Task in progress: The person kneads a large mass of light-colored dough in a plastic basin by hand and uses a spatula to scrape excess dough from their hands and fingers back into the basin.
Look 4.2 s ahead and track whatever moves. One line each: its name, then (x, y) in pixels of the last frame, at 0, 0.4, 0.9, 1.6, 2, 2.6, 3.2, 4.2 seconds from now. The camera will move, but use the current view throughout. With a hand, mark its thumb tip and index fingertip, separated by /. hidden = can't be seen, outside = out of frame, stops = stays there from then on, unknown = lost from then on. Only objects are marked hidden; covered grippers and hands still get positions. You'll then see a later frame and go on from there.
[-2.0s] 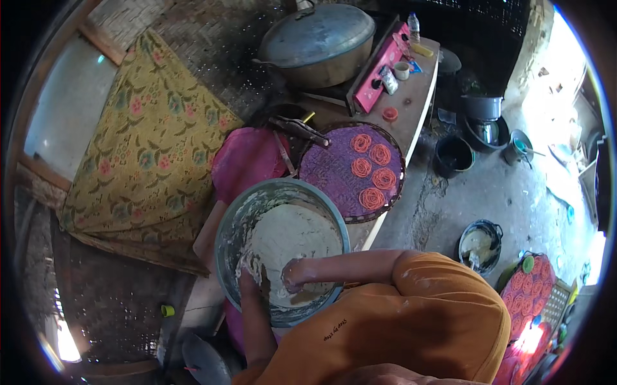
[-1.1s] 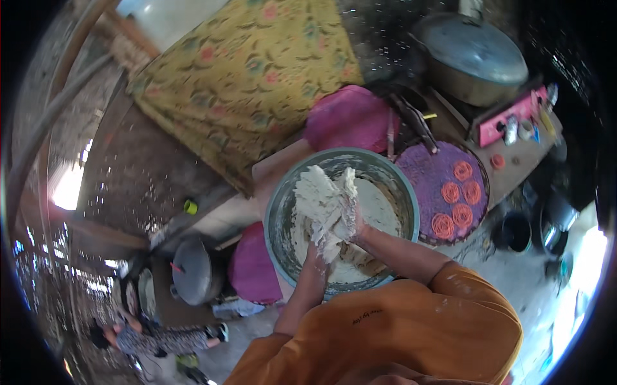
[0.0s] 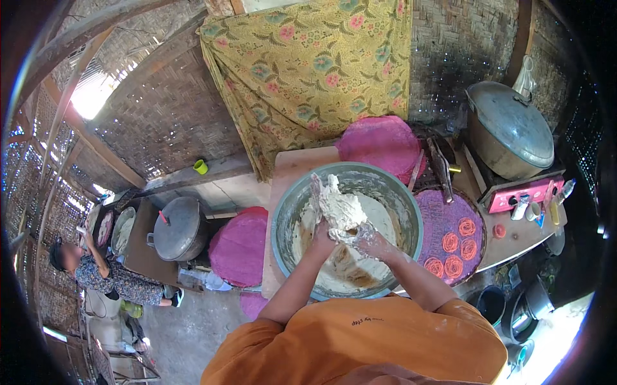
light-colored dough: (344, 226) (349, 229) (352, 233) (345, 235) (345, 239) (345, 235) (346, 222) (343, 233)
left hand: (342, 223)/(339, 205) (339, 232)/(340, 214) (337, 233)/(336, 201) (337, 222)/(318, 194) (352, 227)/(332, 207) (349, 217)/(321, 170) (317, 206)/(302, 176) (338, 218)/(323, 188)
right hand: (345, 238)/(341, 221) (353, 227)/(350, 213) (413, 165)/(410, 136) (360, 219)/(354, 201) (362, 229)/(365, 215) (375, 196)/(354, 196) (360, 244)/(355, 227) (414, 176)/(366, 170)

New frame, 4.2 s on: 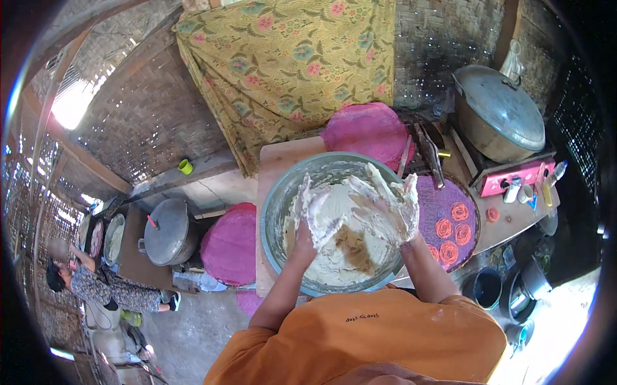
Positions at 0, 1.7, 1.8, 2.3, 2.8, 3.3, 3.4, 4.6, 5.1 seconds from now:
light-colored dough: (342, 234) (292, 233) (318, 207) (336, 203) (332, 200) (337, 200) (335, 201) (316, 176) (334, 200)
left hand: (338, 218)/(323, 189) (276, 273)/(258, 262) (291, 219)/(266, 204) (315, 193)/(303, 162) (306, 193)/(299, 173) (306, 194)/(298, 178) (309, 185)/(298, 166) outside (378, 378)/(350, 380)
right hand: (414, 177)/(365, 171) (284, 251)/(272, 248) (338, 181)/(319, 172) (381, 122)/(347, 135) (338, 182)/(335, 164) (349, 183)/(338, 168) (353, 180)/(341, 165) (320, 170)/(315, 160) (472, 102)/(453, 100)

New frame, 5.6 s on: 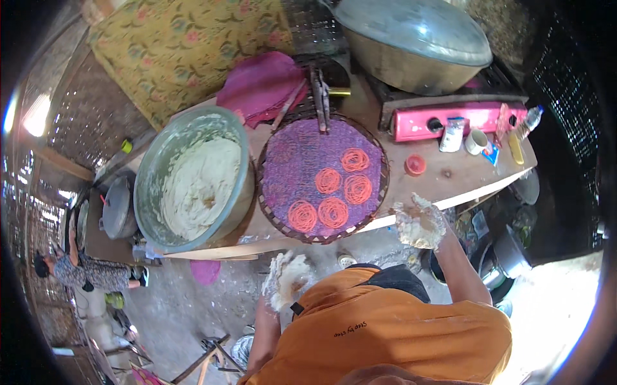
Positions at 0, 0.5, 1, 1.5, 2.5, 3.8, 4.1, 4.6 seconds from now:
pink spatula with wooden handle: (239, 117) (239, 117) (239, 117) (239, 117) (242, 88) (168, 129) (134, 170) (133, 172)
round woven tray with purple mat and orange dough swirls: (322, 177) (322, 177) (334, 171) (329, 175) stops
left hand: (293, 276)/(298, 258) (280, 240)/(316, 234) (306, 228)/(338, 225) (245, 274)/(237, 251) (118, 209)/(120, 195) (121, 139)/(144, 120) (105, 129)/(123, 106) (136, 117)/(139, 100)
right hand: (417, 191)/(401, 204) (444, 191)/(427, 195) (454, 183)/(435, 184) (380, 145)/(364, 149) (258, 96)/(263, 94) (175, 142)/(176, 128) (166, 180)/(148, 165) (165, 186)/(146, 168)

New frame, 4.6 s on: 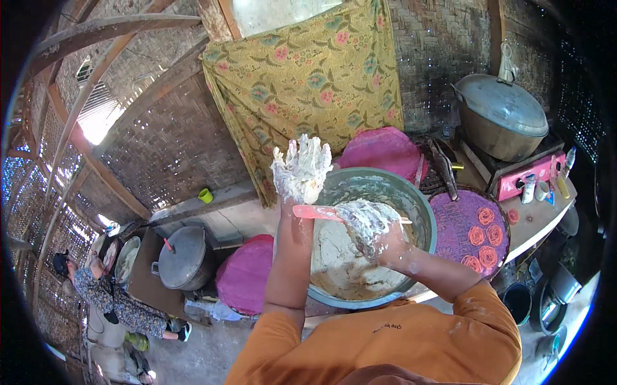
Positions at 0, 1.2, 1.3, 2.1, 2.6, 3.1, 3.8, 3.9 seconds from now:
pink spatula with wooden handle: (339, 215) (316, 225) (316, 225) (344, 170) (334, 205) (330, 178) (364, 161) (363, 166)
left hand: (288, 160)/(300, 141) (258, 170)/(264, 147) (260, 171)/(264, 148) (238, 168)/(272, 127) (269, 174)/(285, 147) (301, 184)/(306, 164) (341, 238)/(332, 202) (336, 237)/(329, 204)
right hand: (357, 238)/(343, 214) (335, 220)/(318, 205) (334, 228)/(318, 214) (348, 179)/(331, 166) (347, 217)/(328, 201) (346, 195)/(332, 176) (370, 175)/(364, 163) (369, 176)/(364, 162)

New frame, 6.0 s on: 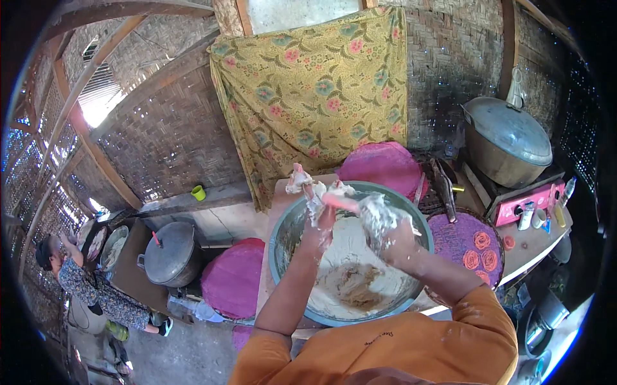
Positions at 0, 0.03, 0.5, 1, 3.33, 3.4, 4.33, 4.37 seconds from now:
pink spatula with wooden handle: (359, 208) (360, 203) (350, 213) (372, 230) (360, 228) (356, 225) (385, 197) (386, 200)
left hand: (335, 202)/(316, 177) (333, 197)/(312, 175) (324, 190)/(346, 190) (328, 206)/(381, 231) (351, 190)/(340, 186) (353, 217)/(339, 186) (366, 225)/(341, 180) (362, 221)/(333, 177)
right hand: (369, 235)/(360, 216) (367, 228)/(359, 208) (366, 232)/(353, 215) (389, 235)/(374, 222) (377, 250)/(361, 230) (376, 243)/(360, 223) (388, 210)/(368, 192) (389, 217)/(369, 199)

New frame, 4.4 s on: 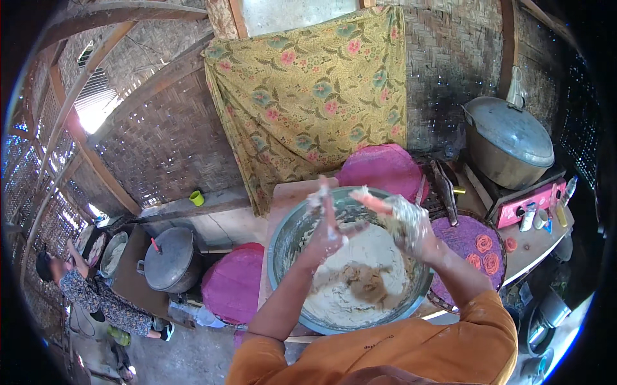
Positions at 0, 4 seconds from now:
left hand: (362, 230)/(331, 185) (355, 260)/(371, 216)
right hand: (390, 226)/(370, 209) (394, 219)/(384, 201)

